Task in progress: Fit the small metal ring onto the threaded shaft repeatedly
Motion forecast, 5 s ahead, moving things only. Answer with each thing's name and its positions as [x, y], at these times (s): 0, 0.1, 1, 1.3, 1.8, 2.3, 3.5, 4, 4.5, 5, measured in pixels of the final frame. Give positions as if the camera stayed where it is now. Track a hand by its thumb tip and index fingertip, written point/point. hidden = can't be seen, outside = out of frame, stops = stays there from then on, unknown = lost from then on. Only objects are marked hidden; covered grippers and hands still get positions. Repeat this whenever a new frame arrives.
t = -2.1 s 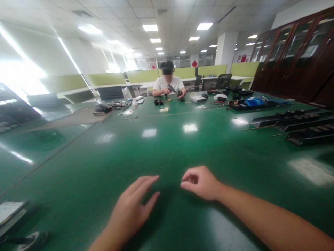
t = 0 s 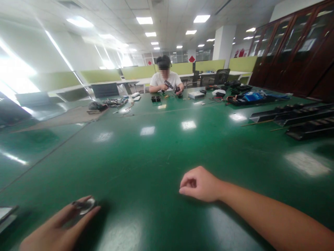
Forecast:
right hand: [180, 193]/[182, 192] [180, 191]/[182, 190] [189, 180]/[183, 169] [190, 181]/[184, 172] [190, 181]/[183, 174] [186, 180]/[182, 177] [186, 181]/[183, 178] [186, 181]/[184, 178] stops

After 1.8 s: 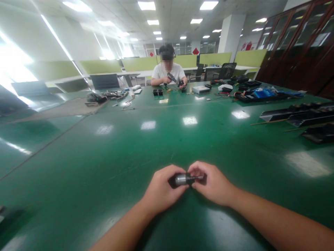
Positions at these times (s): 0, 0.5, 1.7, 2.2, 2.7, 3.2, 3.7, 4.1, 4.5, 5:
threaded metal shaft with cylindrical base: [183, 179] [184, 180] [184, 180] [183, 179] [183, 179] [182, 178] [181, 177] [179, 176] stops
left hand: [186, 185]/[187, 177] [186, 185]/[187, 177] [185, 183]/[187, 177] [185, 183]/[187, 176] [185, 182]/[186, 176] [185, 182]/[185, 175] [183, 181]/[184, 173] [180, 179]/[182, 171] stops
right hand: [196, 184]/[189, 176] [193, 184]/[188, 180] [193, 185]/[189, 181] [193, 185]/[190, 181] [193, 184]/[191, 181] [193, 182]/[191, 179] [193, 180]/[192, 178] [194, 180]/[192, 178] stops

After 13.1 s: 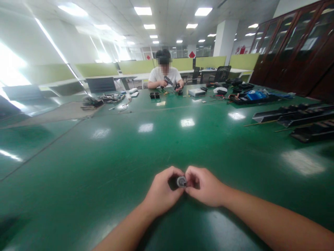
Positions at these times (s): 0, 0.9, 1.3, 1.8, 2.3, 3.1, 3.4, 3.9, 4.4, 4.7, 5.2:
threaded metal shaft with cylindrical base: [182, 182] [181, 184] [179, 181] [179, 180] [178, 180] [181, 182] [177, 174] [179, 172] [179, 178] [179, 180] [179, 181]
left hand: [183, 187]/[184, 181] [182, 187]/[184, 182] [181, 184]/[184, 179] [180, 183]/[184, 176] [178, 182]/[180, 179] [185, 188]/[184, 178] [182, 177]/[183, 173] [182, 177]/[181, 171] [180, 182]/[179, 176] [180, 182]/[179, 178] [181, 183]/[179, 180]
right hand: [189, 190]/[189, 186] [192, 189]/[189, 186] [191, 188]/[188, 186] [192, 186]/[188, 179] [191, 187]/[186, 179] [190, 185]/[185, 170] [191, 183]/[188, 160] [190, 185]/[186, 163] [190, 185]/[183, 172] [187, 185]/[183, 179] [187, 184]/[183, 181]

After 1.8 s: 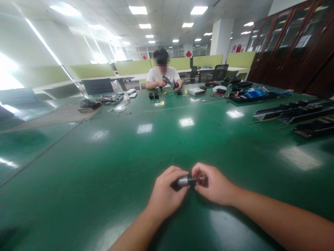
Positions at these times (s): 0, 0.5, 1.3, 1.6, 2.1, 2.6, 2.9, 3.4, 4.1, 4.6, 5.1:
threaded metal shaft with cylindrical base: [185, 181] [184, 181] [187, 183] [183, 175] [184, 173] [185, 179] [185, 181] [186, 182] [185, 181] stops
left hand: [186, 184]/[190, 177] [184, 183]/[186, 180] [191, 189]/[190, 179] [188, 178]/[188, 174] [188, 178]/[187, 172] [186, 183]/[185, 177] [186, 183]/[185, 179] [187, 184]/[186, 181] [187, 183]/[185, 180] stops
right hand: [198, 186]/[194, 180] [197, 187]/[192, 180] [197, 186]/[191, 170] [197, 184]/[193, 160] [196, 186]/[191, 164] [197, 186]/[189, 173] [193, 186]/[189, 180] stops

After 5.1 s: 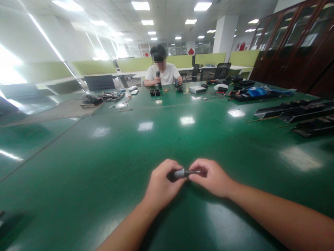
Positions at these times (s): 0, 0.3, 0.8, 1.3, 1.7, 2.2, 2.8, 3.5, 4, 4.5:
threaded metal shaft with cylindrical base: [181, 174] [180, 173] [178, 170] [176, 169] [175, 169] [174, 169] [164, 158] [98, 200] [64, 227] outside
left hand: [183, 176]/[181, 172] [183, 175]/[181, 172] [180, 174]/[178, 170] [178, 173]/[176, 168] [178, 172]/[175, 168] [177, 172]/[175, 167] [171, 159]/[166, 154] [121, 195]/[115, 187] unknown
right hand: [191, 177]/[189, 175] [191, 176]/[190, 174] [192, 174]/[191, 171] [192, 172]/[192, 170] [192, 172]/[192, 170] [192, 172]/[192, 170] [205, 151]/[207, 166] [193, 164]/[202, 178] [192, 166]/[201, 180] [186, 182]/[188, 181]

